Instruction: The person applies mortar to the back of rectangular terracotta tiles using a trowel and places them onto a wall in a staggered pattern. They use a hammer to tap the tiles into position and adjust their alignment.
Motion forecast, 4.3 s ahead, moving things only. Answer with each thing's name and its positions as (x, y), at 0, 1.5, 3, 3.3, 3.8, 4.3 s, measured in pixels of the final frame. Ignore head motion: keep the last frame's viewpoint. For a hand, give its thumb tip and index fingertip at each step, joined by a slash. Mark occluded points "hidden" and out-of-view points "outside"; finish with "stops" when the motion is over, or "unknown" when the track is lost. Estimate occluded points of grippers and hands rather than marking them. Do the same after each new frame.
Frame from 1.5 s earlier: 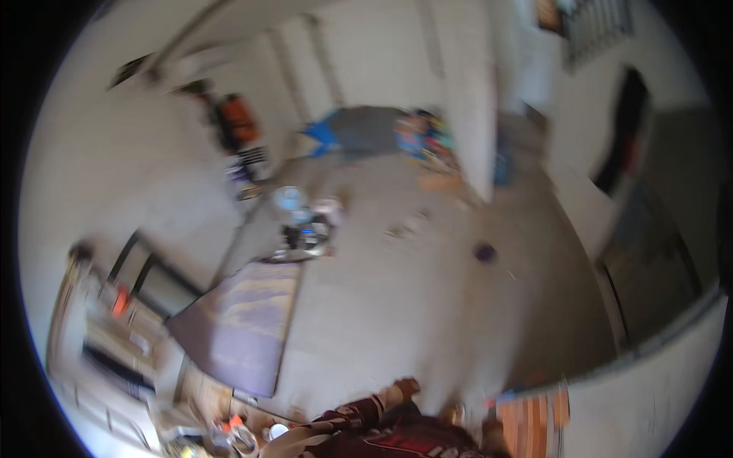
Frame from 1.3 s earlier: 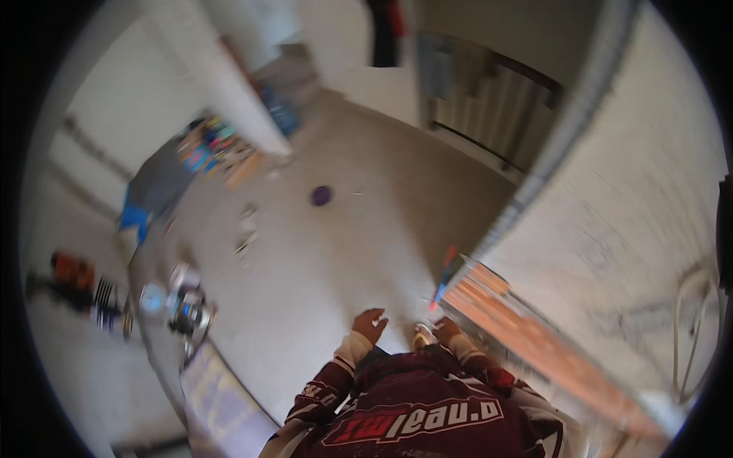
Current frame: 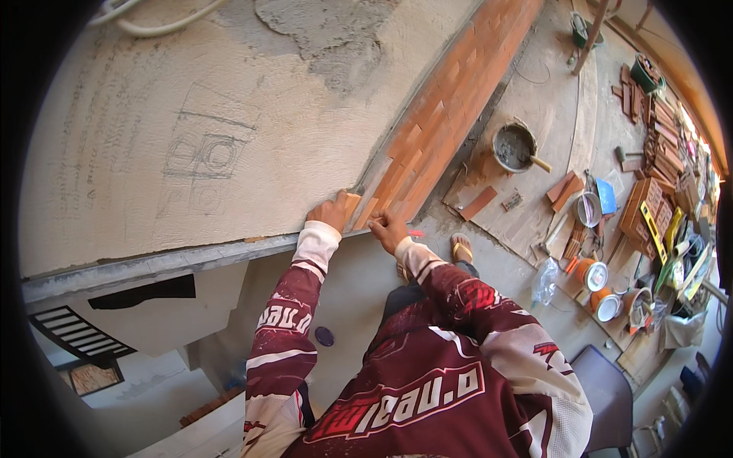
right hand: (371, 223)/(374, 220) (352, 215)/(348, 216) (354, 212)/(351, 211) stops

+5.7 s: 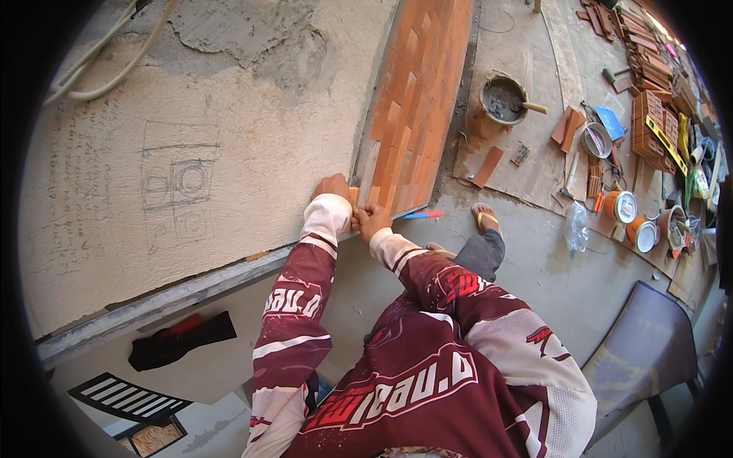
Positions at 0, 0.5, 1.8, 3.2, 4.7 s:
left hand: (342, 194)/(337, 191) (341, 197)/(337, 193) (343, 193)/(337, 191) (341, 192)/(338, 193) (500, 320)/(499, 320)
right hand: (356, 208)/(355, 209) (355, 210)/(354, 211) (357, 215)/(354, 216) (356, 207)/(355, 213) (534, 272)/(538, 265)

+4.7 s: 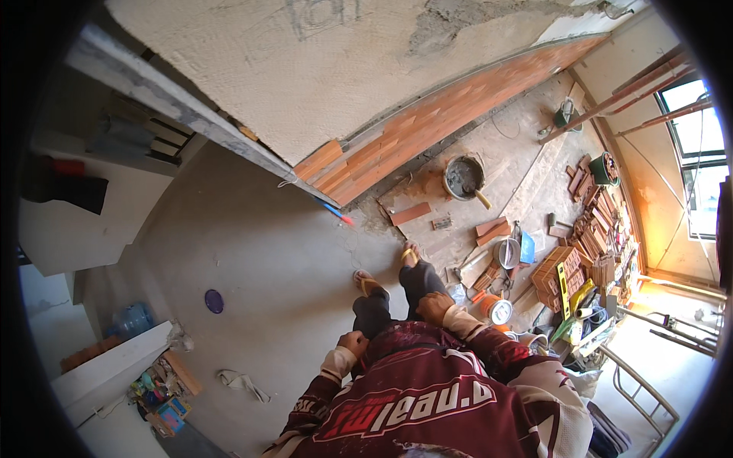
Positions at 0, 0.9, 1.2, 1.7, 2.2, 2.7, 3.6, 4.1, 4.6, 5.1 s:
long terracotta tile: (410, 213) (410, 213) (405, 217) (402, 214) (393, 199) (382, 130) (359, 86) stops
left hand: (367, 339)/(363, 339) (403, 311)/(393, 312) (383, 267)/(361, 263) (378, 238)/(361, 234) (381, 207)/(377, 202) (359, 170)/(356, 161) (333, 134)/(328, 128) stops
right hand: (419, 314)/(423, 310) (429, 236)/(427, 233) (418, 227)/(412, 210) (411, 220)/(405, 209) (411, 196)/(406, 178) (416, 141)/(431, 110) (398, 102)/(419, 75) (397, 97)/(415, 74) stops

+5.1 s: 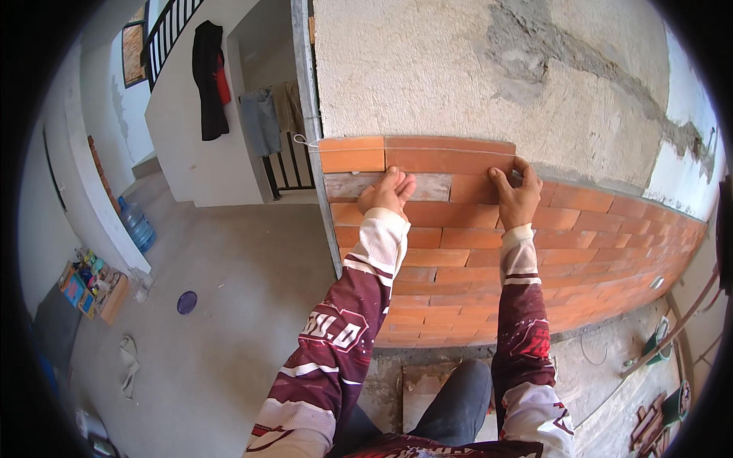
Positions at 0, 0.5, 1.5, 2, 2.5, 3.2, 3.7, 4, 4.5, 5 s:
long terracotta tile: (450, 156) (451, 156) (445, 154) (446, 153) (459, 163) (394, 351) (357, 375) (385, 381) (398, 389) (397, 384)
wooden-handled trowel: (529, 408) (529, 408) (529, 408) (529, 408) (529, 408) (529, 408) (522, 410) (534, 393) (530, 386) (536, 394)
left hand: (392, 167)/(394, 174) (392, 176)/(387, 183) (373, 141)/(379, 137) (363, 138)/(378, 133) (352, 169)/(368, 154) (387, 334)/(402, 337) (363, 377)/(366, 376) (378, 385)/(386, 384) (390, 396)/(400, 393) (389, 396)/(397, 389)
right hand: (493, 171)/(513, 160) (492, 171)/(512, 162) (498, 168)/(509, 159) (502, 159)/(505, 157) (521, 168)/(513, 164) (424, 375)/(435, 361) (522, 413)/(532, 414) (538, 395)/(539, 398) (532, 395)/(534, 397) (541, 400)/(544, 403)

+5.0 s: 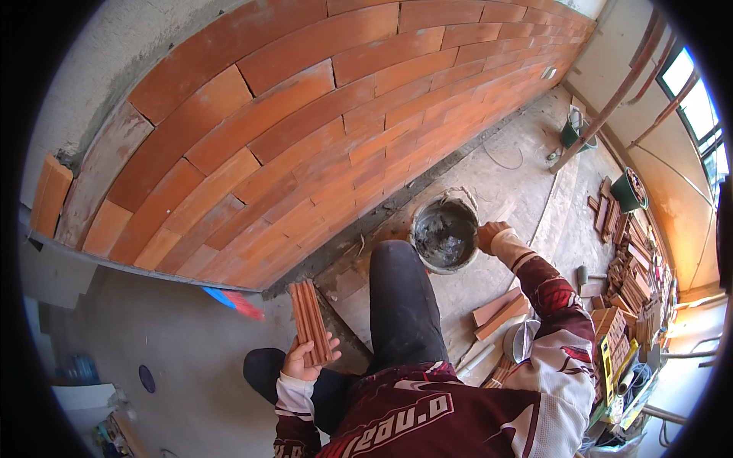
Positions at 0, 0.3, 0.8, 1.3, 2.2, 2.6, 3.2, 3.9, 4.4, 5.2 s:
long terracotta tile: (309, 323) (306, 322) (318, 315) (308, 318) (319, 304) (331, 292) (395, 229) (369, 252) (366, 251) (329, 287)
wooden-handled trowel: (467, 237) (457, 245) (457, 251) (467, 235) (452, 229) (455, 246) (467, 253) (448, 240) (452, 252) (457, 233)
left hand: (311, 343)/(314, 326) (307, 343)/(307, 330) (312, 339)/(315, 330) (305, 341)/(308, 329) (313, 335)/(316, 317) (321, 319)/(329, 307) (383, 244)/(390, 242) (356, 269)/(365, 264) (351, 271)/(361, 267) (315, 311)/(325, 301)
right hand: (476, 241)/(482, 241) (467, 250)/(470, 249) (465, 258)/(470, 256) (476, 238)/(483, 240) (460, 233)/(465, 232) (462, 248)/(470, 258) (478, 267)/(479, 281) (461, 249)/(464, 250) (464, 261)/(467, 261) (472, 238)/(470, 236)

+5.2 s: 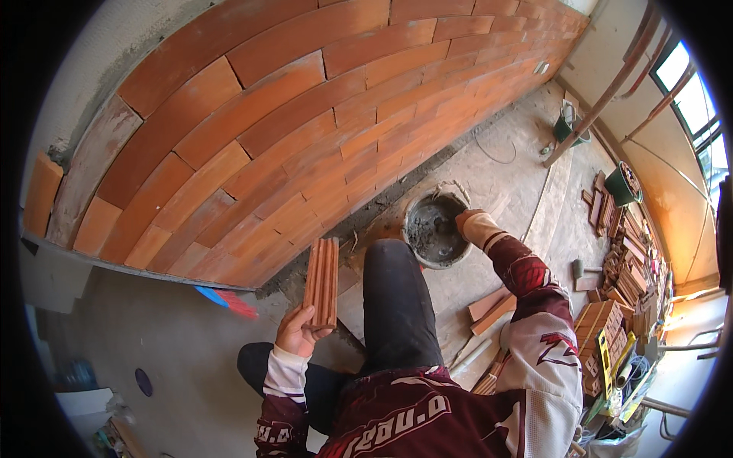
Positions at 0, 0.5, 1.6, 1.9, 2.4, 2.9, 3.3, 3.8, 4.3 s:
long terracotta tile: (322, 284) (312, 305) (321, 295) (337, 263) (402, 215) (418, 215) (393, 214) (397, 229) (398, 237)
wooden-handled trowel: (450, 227) (452, 236) (447, 248) (450, 247) (470, 219) (448, 223) (465, 230) (459, 234) (444, 220)
left hand: (308, 308)/(317, 299) (301, 329)/(308, 321) (308, 321)/(317, 313) (324, 284)/(334, 278) (389, 228)/(397, 228) (400, 231)/(410, 232) (365, 234)/(377, 233) (368, 248)/(381, 247) (374, 259)/(388, 252)
right hand: (465, 231)/(464, 230) (469, 247)/(470, 239) (459, 256)/(467, 253) (462, 253)/(471, 258) (483, 257)/(481, 244) (446, 255)/(458, 240) (461, 270)/(471, 251) (460, 268)/(469, 248) (475, 243)/(463, 254)

